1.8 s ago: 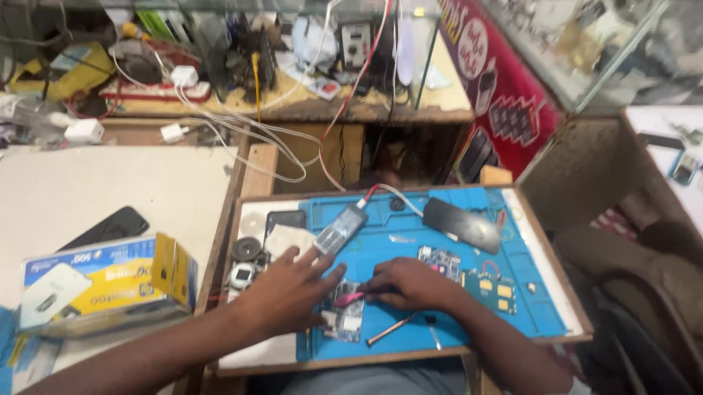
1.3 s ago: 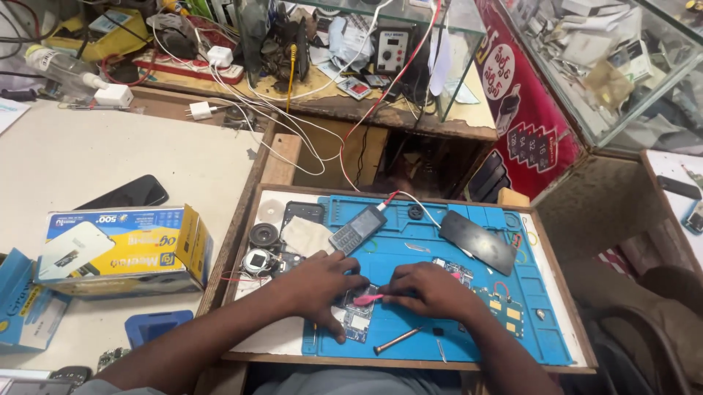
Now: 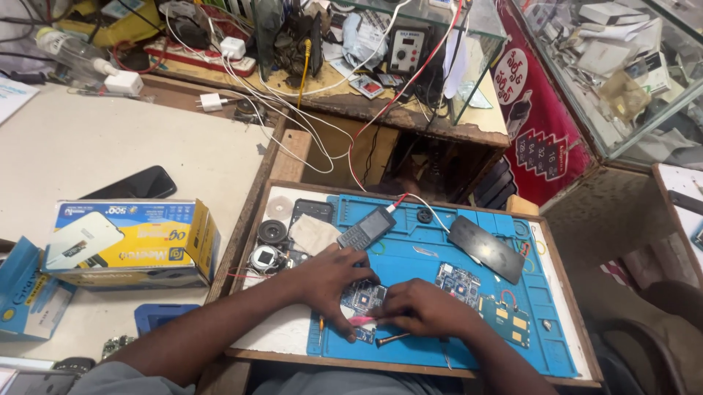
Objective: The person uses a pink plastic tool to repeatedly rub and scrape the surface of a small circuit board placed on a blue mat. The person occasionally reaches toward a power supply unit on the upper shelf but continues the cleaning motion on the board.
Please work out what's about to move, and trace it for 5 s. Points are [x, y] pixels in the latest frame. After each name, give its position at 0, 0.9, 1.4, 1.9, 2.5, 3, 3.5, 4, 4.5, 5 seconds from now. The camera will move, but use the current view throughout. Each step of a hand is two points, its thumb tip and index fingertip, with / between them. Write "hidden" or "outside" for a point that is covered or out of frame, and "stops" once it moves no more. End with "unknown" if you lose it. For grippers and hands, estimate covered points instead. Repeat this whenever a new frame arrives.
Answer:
pink toothbrush: [367, 319] [377, 291] [364, 299] [374, 294] [366, 292] [383, 291] [370, 294] [382, 289] [366, 296] [384, 289]
right hand: [392, 320]/[376, 313] [394, 306]/[379, 297] [394, 309]/[376, 302] [394, 302]/[377, 293] [396, 302]/[378, 293] [394, 301]/[384, 294] [394, 302]/[380, 291] [393, 301]/[384, 291] [390, 301]/[380, 292] [393, 298]/[389, 292]

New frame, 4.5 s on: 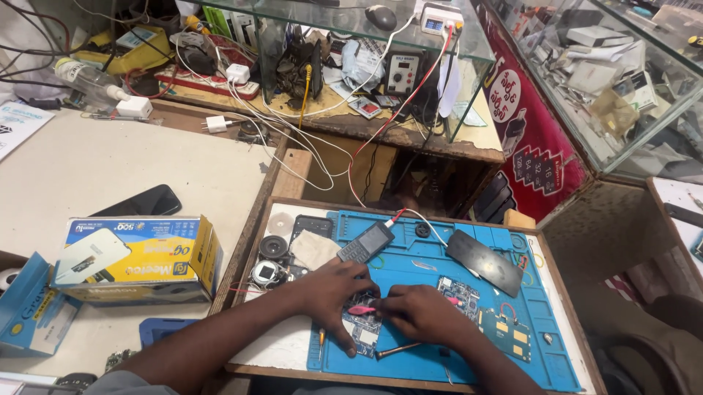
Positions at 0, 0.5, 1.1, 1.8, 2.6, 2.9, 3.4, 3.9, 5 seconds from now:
pink toothbrush: [367, 309] [384, 302] [370, 302] [366, 312] [384, 334] [375, 326] [377, 305] [362, 297] [353, 304]
left hand: [345, 354]/[372, 293] [347, 355]/[373, 291] [345, 354]/[372, 292] [346, 354]/[388, 273] [346, 354]/[389, 284] [347, 353]/[387, 283] [349, 350]/[381, 282] [348, 353]/[385, 277] [351, 353]/[389, 266]
right hand: [390, 314]/[381, 305] [394, 310]/[389, 305] [394, 312]/[382, 301] [388, 320]/[377, 309] [398, 335]/[389, 331] [395, 329]/[385, 323] [403, 313]/[382, 303] [396, 311]/[374, 302] [385, 321]/[359, 304]

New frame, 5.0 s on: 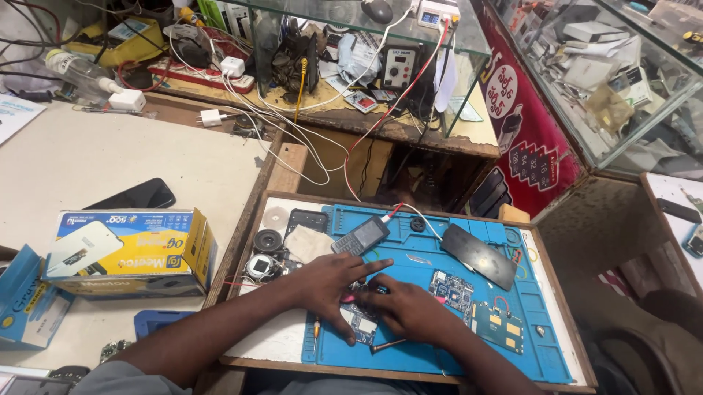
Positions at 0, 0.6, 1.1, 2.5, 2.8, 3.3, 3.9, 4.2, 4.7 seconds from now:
pink toothbrush: [350, 297] [356, 293] [359, 289] [366, 292] [377, 282] [374, 285] [384, 279] [390, 287] [388, 296]
right hand: [382, 314]/[357, 297] [389, 309]/[361, 294] [392, 306]/[364, 291] [400, 305]/[373, 290] [401, 299]/[383, 282] [404, 301]/[380, 286] [416, 294]/[389, 279] [415, 298]/[392, 289] [417, 302]/[394, 295]

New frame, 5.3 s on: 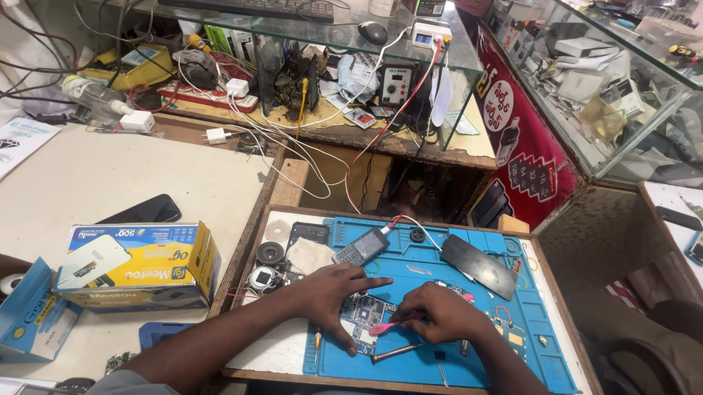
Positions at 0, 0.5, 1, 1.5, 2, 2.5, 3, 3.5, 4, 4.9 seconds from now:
pink toothbrush: [388, 326] [390, 326] [372, 337] [351, 320] [368, 333] [360, 305] [374, 295] [379, 297] stops
right hand: [409, 326]/[396, 323] [403, 331]/[395, 326] [400, 336]/[380, 335] [377, 331]/[359, 323] [395, 336]/[378, 334] [387, 321]/[368, 312] [400, 310]/[383, 298] [403, 309]/[385, 297] stops

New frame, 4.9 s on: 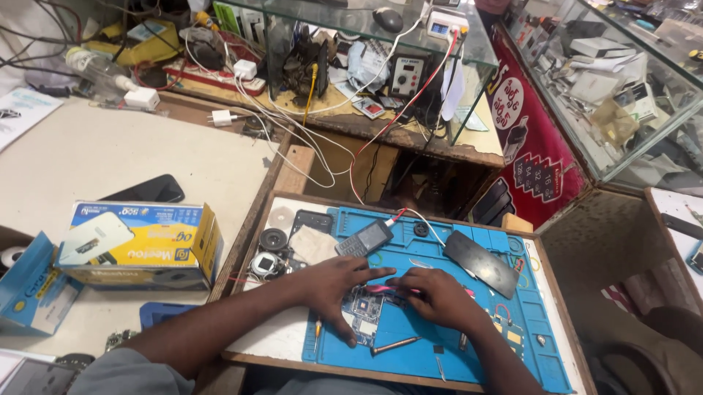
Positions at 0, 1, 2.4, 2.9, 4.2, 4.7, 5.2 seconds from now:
pink toothbrush: [387, 289] [399, 282] [410, 286] [405, 298] [430, 286] [431, 285] [424, 287]
left hand: [347, 348]/[390, 271] [359, 331]/[373, 277] [354, 340]/[366, 277] [356, 337]/[366, 275] [354, 339]/[364, 278] stops
right hand: [408, 301]/[390, 287] [415, 293]/[404, 279] [426, 292]/[414, 283] [420, 303]/[410, 291] [442, 296]/[435, 286] [443, 292]/[437, 283] [435, 293]/[428, 285]

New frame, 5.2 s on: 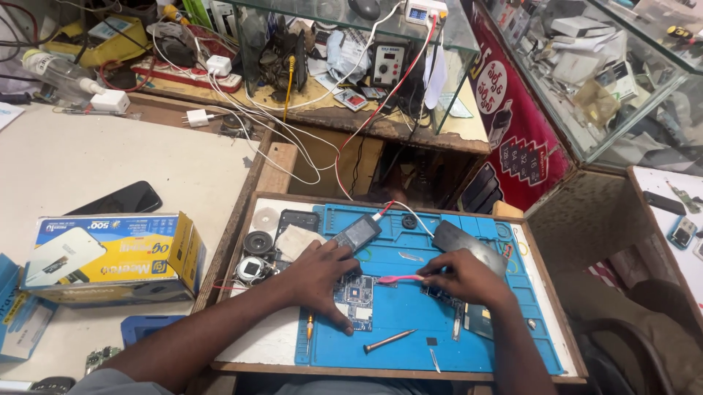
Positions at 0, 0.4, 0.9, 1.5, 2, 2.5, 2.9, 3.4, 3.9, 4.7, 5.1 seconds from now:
pink toothbrush: [414, 278] [417, 277] [385, 283] [362, 300] [362, 274] [360, 296] [362, 297] [374, 281] [368, 275] [368, 279] [375, 277]
right hand: [425, 284]/[418, 275] [425, 285]/[420, 276] [401, 291]/[394, 282] [384, 300]/[366, 290] [382, 289]/[367, 277] [377, 301]/[363, 289] [375, 301]/[364, 291] [383, 293]/[371, 282] [385, 288]/[372, 276] [385, 292]/[371, 279] [392, 290]/[376, 275]

